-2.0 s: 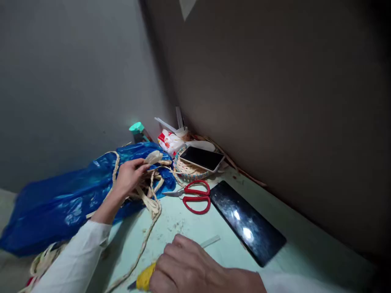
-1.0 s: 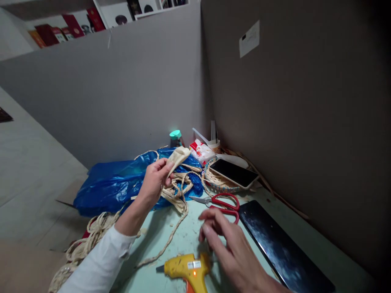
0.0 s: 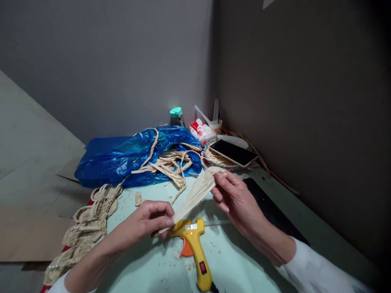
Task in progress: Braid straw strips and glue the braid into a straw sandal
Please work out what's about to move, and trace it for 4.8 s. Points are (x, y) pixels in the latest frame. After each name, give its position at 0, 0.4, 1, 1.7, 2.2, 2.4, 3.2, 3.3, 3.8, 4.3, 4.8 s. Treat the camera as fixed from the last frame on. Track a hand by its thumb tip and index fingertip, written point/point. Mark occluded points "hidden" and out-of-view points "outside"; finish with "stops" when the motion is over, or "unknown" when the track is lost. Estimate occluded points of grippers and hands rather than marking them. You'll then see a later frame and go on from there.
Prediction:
pale corn husk: (197, 194) (191, 207) (211, 226) (206, 231) (183, 191) (171, 158) (158, 164) (157, 165) (160, 161) (161, 161) (161, 167)
left hand: (176, 220)/(171, 227) (199, 200)/(192, 197) (132, 260)/(137, 257) outside (167, 287)/(170, 270) (173, 190)/(172, 171) (154, 164)/(158, 158) (154, 164)/(157, 157) (159, 165)/(161, 159) (162, 165)/(166, 159) (163, 170)/(170, 162)
right hand: (215, 172)/(216, 182) (201, 194)/(197, 191) (203, 190)/(208, 199) (195, 199)/(201, 206) (176, 173)/(183, 172) (161, 160)/(168, 152) (164, 163)/(167, 165) (165, 162)/(170, 165) (157, 166)/(159, 165) (158, 167)/(158, 167) (158, 171)/(156, 172)

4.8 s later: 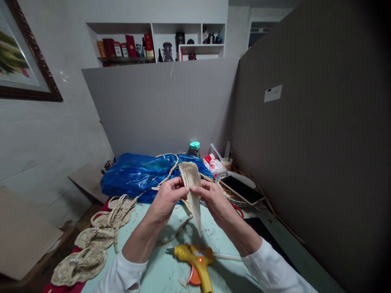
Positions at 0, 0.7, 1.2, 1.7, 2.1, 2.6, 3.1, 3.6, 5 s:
pale corn husk: (192, 186) (192, 181) (190, 182) (185, 196) (196, 199) (166, 177) (145, 171) (161, 178) (145, 154)
bunch of loose straw strips: (183, 190) (183, 190) (183, 190) (183, 190) (183, 190) (183, 190) (183, 190) (183, 190) (179, 181)
left hand: (195, 188)/(197, 183) (191, 183)/(192, 183) (191, 181)/(190, 183) (190, 181)/(185, 182) (198, 187)/(193, 187) (169, 176)/(161, 174) (151, 168)/(142, 171) (172, 177)/(167, 176) (153, 146)/(153, 150)
right hand: (191, 188)/(186, 188) (195, 186)/(192, 186) (194, 186)/(199, 193) (186, 199)/(189, 196) (197, 183)/(201, 190) (208, 172)/(207, 175) (190, 194)/(191, 196) (165, 182)/(167, 186) (189, 179)/(189, 175)

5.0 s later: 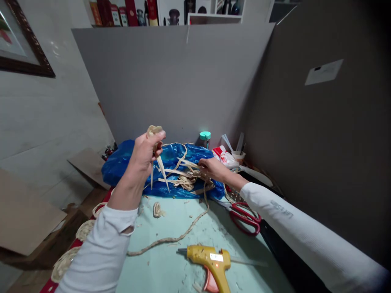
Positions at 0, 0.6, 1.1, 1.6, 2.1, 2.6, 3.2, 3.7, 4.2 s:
pale corn husk: (156, 142) (195, 181) (196, 181) (196, 178) (191, 177) (191, 177) hidden hidden hidden
blue plastic bag: (160, 167) (158, 161) (156, 162) (154, 162) (154, 161) (152, 159) stops
bunch of loose straw strips: (188, 174) (199, 176) (199, 176) (201, 174) (196, 174) (189, 176) (187, 178) (192, 181) (191, 173)
left hand: (165, 133)/(164, 137) (188, 182)/(193, 182) (188, 181)/(191, 182) (188, 184)/(192, 177) (183, 164)/(188, 164) (176, 152)/(180, 152) (168, 147)/(180, 141) (188, 162)/(191, 157) (181, 178)/(181, 172)
right hand: (199, 173)/(198, 167) (200, 164)/(196, 163) (201, 162)/(201, 160) (200, 165)/(200, 163) (202, 157)/(205, 159) (196, 173)/(195, 169) (194, 174)/(193, 170) (194, 168)/(194, 164) (198, 158)/(196, 158)

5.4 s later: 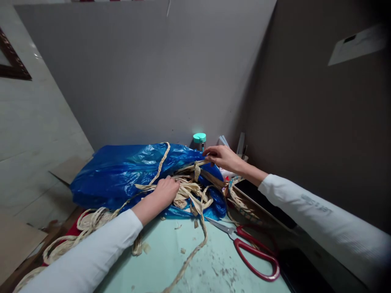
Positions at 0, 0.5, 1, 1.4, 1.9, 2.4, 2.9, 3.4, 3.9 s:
long tan corn husk: hidden hidden hidden hidden hidden hidden hidden (171, 157) (174, 143)
bunch of loose straw strips: (191, 187) (178, 187) (176, 187) (176, 188) (181, 194) (181, 191) (183, 188) (182, 189) (181, 194)
left hand: (179, 194)/(179, 186) (167, 173)/(166, 167) unknown
right hand: (207, 159)/(202, 158) (189, 178)/(190, 175) (170, 177)/(168, 171) (171, 177)/(170, 170) (176, 186)/(175, 181) (182, 171)/(179, 169) (192, 165)/(188, 167) (191, 172)/(188, 164) unknown

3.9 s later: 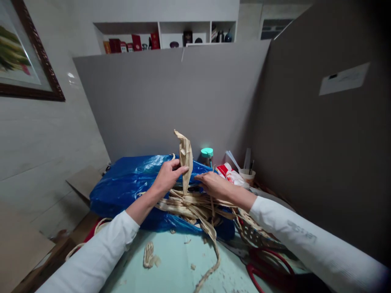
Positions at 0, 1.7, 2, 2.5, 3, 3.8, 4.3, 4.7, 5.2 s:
long tan corn husk: (185, 159) (236, 272) (274, 255) hidden outside outside outside outside outside
left hand: (189, 168)/(189, 170) outside unknown

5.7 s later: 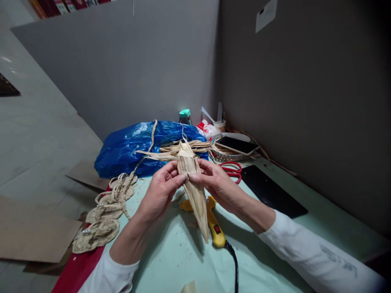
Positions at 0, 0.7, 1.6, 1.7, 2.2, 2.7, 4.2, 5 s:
long tan corn husk: (192, 186) (192, 181) (194, 164) (189, 167) (198, 200) (196, 199) (186, 200) (188, 197)
left hand: (191, 174)/(189, 164) (188, 170)/(187, 173) (194, 177)/(195, 173) (191, 169)/(190, 166) (188, 172)/(188, 177) (189, 173)/(186, 176) (188, 178)/(182, 174) (191, 183)/(189, 175)
right hand: (190, 177)/(190, 169) (189, 169)/(193, 175) unknown

